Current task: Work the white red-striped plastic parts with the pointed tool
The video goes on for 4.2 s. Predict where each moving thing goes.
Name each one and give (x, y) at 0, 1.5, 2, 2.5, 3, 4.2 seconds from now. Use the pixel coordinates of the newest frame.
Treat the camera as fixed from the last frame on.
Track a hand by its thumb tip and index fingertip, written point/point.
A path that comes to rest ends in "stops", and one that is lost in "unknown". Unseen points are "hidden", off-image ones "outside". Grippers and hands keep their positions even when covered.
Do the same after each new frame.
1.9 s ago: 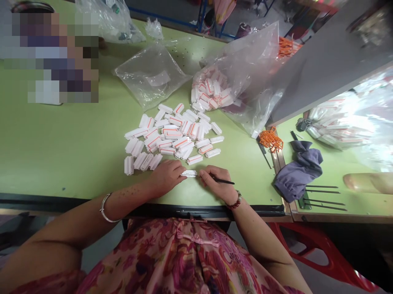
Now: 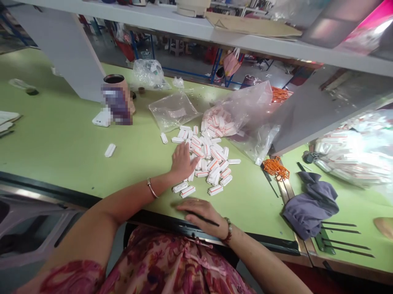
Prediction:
black pointed tool: (201, 217) (212, 196) (221, 197) (218, 203) (217, 205) (207, 210)
white red-striped plastic part: hidden (175, 184) (176, 186) (187, 190) (185, 197) (190, 194)
left hand: (199, 158)/(189, 144) (181, 144)/(180, 141) (174, 192)/(172, 183) (188, 195)/(194, 185) (184, 205)/(183, 190) (189, 198)/(187, 194)
right hand: (186, 219)/(176, 211) (204, 190)/(196, 185) (207, 186)/(202, 184) (206, 189)/(199, 196) (204, 191)/(197, 197) (196, 200)/(189, 202)

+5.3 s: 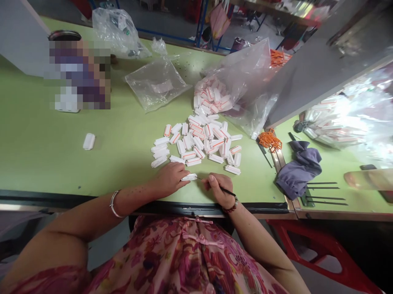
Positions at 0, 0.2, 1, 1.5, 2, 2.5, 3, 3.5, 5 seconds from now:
black pointed tool: (222, 189) (220, 189) (220, 187) (222, 187) (226, 185) (224, 188) (222, 188) (223, 190) (214, 195)
white red-striped plastic part: (190, 177) (190, 177) (190, 178) (190, 178) (188, 179) (108, 141) (126, 137) (144, 133) (144, 133)
left hand: (190, 181)/(187, 177) (190, 181)/(188, 176) (191, 181)/(188, 176) (191, 181)/(188, 176) (191, 184)/(187, 180) (109, 144)/(105, 141) (158, 131)/(164, 124) (162, 154)/(162, 154) (185, 186)/(183, 181)
right hand: (210, 177)/(201, 187) (206, 177)/(198, 187) (207, 175)/(200, 185) (210, 174)/(201, 185) (215, 172)/(205, 182) (211, 176)/(203, 185) (208, 176)/(201, 186) (210, 178)/(201, 187) (203, 184)/(196, 190)

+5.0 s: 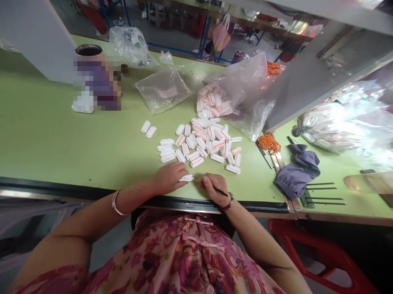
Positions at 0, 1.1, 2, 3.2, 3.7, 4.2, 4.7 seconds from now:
black pointed tool: (215, 189) (208, 192) (205, 194) (206, 195) (212, 194) stops
left hand: (188, 182)/(186, 178) (190, 181)/(188, 177) (190, 184)/(188, 178) (191, 182)/(190, 177) (193, 188)/(191, 178) (118, 95)/(77, 81) (116, 94)/(79, 87)
right hand: (205, 178)/(198, 185) (199, 184)/(195, 187) (196, 186)/(191, 190) (196, 187)/(190, 188) (203, 186)/(194, 189) (201, 184)/(194, 189) (201, 182)/(195, 187)

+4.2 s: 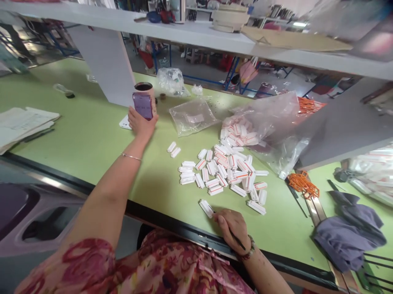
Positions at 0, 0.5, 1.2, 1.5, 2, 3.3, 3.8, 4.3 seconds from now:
black pointed tool: (232, 234) (232, 232) (239, 195) (176, 116) (155, 104) (244, 159) (275, 175) (353, 215)
smartphone in a pink case: (143, 106) (142, 105) (140, 106) (139, 113) (137, 114) (168, 121) (176, 125) (174, 126)
cream steel-lined tumbler: (148, 96) (148, 96) (148, 96) (148, 96) (146, 98) (225, 141) (267, 168) hidden
left hand: (157, 116)/(131, 105) (154, 115)/(130, 108) (153, 118)/(130, 108) (150, 123)/(129, 112) (149, 123)/(127, 113) (174, 134)/(159, 118) (183, 138)/(171, 122) (183, 139)/(169, 121)
right hand: (220, 217)/(212, 220) (220, 215)/(213, 217) (219, 179)/(209, 183) (163, 115)/(171, 110) (142, 106)/(154, 95) (218, 157)/(228, 144) unknown

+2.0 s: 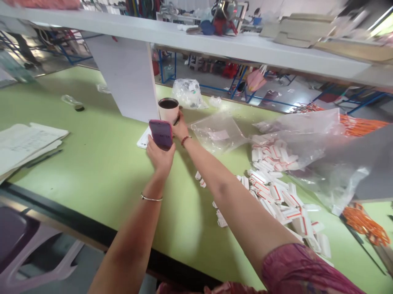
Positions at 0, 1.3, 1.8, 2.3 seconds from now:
black pointed tool: (177, 120) (359, 231) outside hidden
smartphone in a pink case: (161, 135) (199, 144) (213, 151) (210, 152)
cream steel-lined tumbler: (170, 115) (350, 213) hidden hidden
left hand: (173, 144)/(149, 134) (204, 158)/(187, 139) (218, 165)/(203, 145) (217, 166)/(200, 144)
right hand: (163, 123)/(176, 111) (312, 222)/(310, 194) unknown

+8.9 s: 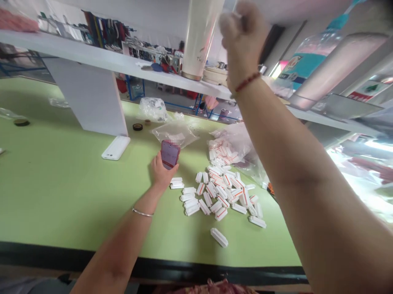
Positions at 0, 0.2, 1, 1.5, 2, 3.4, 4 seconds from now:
black pointed tool: hidden (236, 154) (342, 173) (324, 174) (325, 176) hidden hidden
smartphone in a pink case: (170, 154) (173, 154) (294, 168) (292, 170) (295, 173) (295, 176) (294, 176)
pile of white red-striped plastic parts: (221, 193) (221, 193) (243, 192) (231, 182) (240, 185) (237, 188) (237, 188)
left hand: (177, 165)/(161, 151) (180, 165)/(164, 150) (266, 198)/(263, 182) (280, 205)/(276, 195) (270, 208)/(269, 196) (221, 203)/(219, 190) (216, 204)/(212, 192)

